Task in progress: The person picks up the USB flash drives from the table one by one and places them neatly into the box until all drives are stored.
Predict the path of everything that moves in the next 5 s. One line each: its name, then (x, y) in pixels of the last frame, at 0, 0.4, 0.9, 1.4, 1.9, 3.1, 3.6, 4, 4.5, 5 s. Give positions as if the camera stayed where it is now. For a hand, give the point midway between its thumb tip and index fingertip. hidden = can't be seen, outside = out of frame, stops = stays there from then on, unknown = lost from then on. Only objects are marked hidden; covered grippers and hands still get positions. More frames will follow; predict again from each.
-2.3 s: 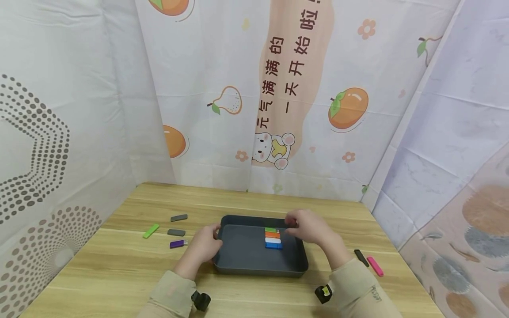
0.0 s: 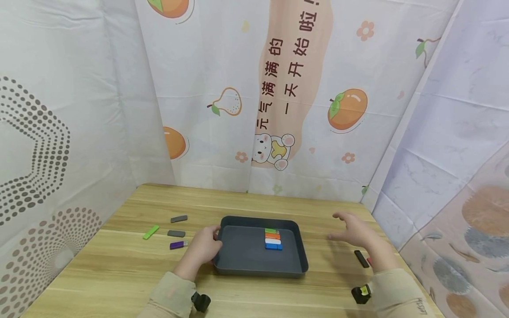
black USB flash drive: (361, 259) (361, 259) (361, 259) (361, 259) (363, 262) (355, 259) (352, 255) (351, 254) (348, 253) (345, 251)
right hand: (330, 228) (339, 234) (346, 238) (353, 247) (355, 255) (351, 256) (354, 261) (354, 261) stops

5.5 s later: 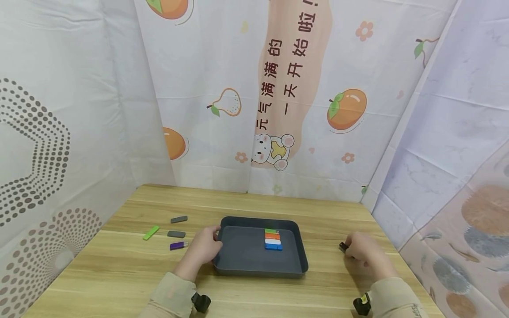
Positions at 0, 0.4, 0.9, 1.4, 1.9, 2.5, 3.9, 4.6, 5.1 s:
black USB flash drive: (344, 247) (341, 240) (337, 231) (332, 225) (325, 223) (316, 221) (296, 227) (283, 234) (277, 239)
right hand: (349, 254) (344, 246) (339, 238) (332, 231) (324, 229) (315, 227) (292, 232) (281, 239) (276, 244)

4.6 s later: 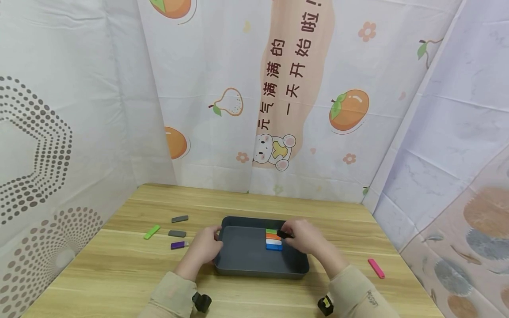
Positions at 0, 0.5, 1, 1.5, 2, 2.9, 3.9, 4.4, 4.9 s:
black USB flash drive: (284, 235) (278, 239) (275, 243) (274, 247) (273, 250) stops
right hand: (282, 240) (277, 245) (273, 249) (272, 252) (273, 256) (274, 257) (277, 248) (287, 236) (300, 228)

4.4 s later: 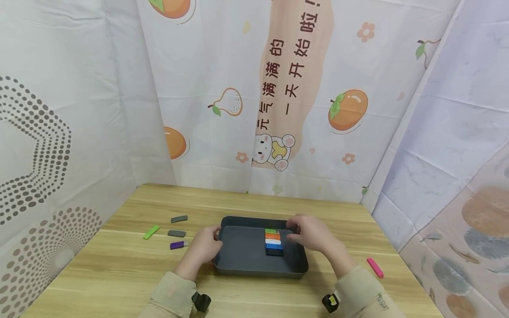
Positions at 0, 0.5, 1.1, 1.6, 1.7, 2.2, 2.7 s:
right hand: (286, 236) (299, 227) (311, 224) (322, 226) (325, 226) (337, 232) (349, 240)

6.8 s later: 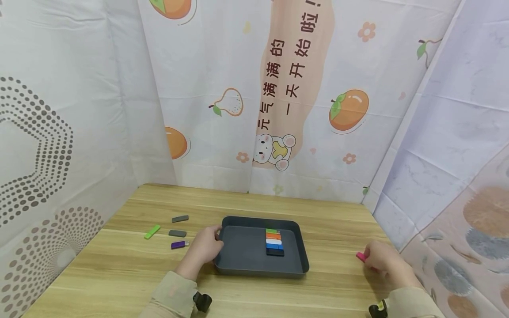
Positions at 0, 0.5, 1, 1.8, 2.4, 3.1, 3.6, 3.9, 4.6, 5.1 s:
pink USB flash drive: hidden (354, 249) (343, 239) (326, 228) (313, 226) (299, 229) (293, 232) (289, 235) (282, 242) (279, 249)

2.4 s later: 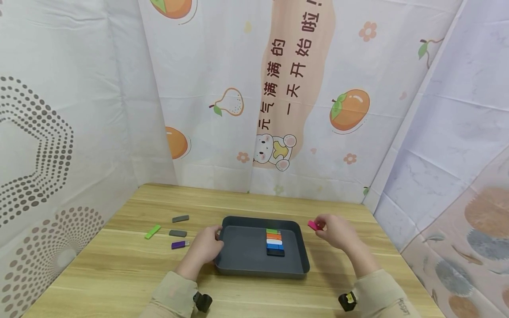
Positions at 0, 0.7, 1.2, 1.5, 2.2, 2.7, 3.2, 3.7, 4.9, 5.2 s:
pink USB flash drive: (314, 226) (300, 230) (294, 233) (290, 235) (283, 242) (279, 249) (276, 253) (275, 256) stops
right hand: (316, 233) (300, 236) (294, 239) (290, 242) (283, 250) (279, 255) (277, 258) (276, 262) (277, 264) (277, 257)

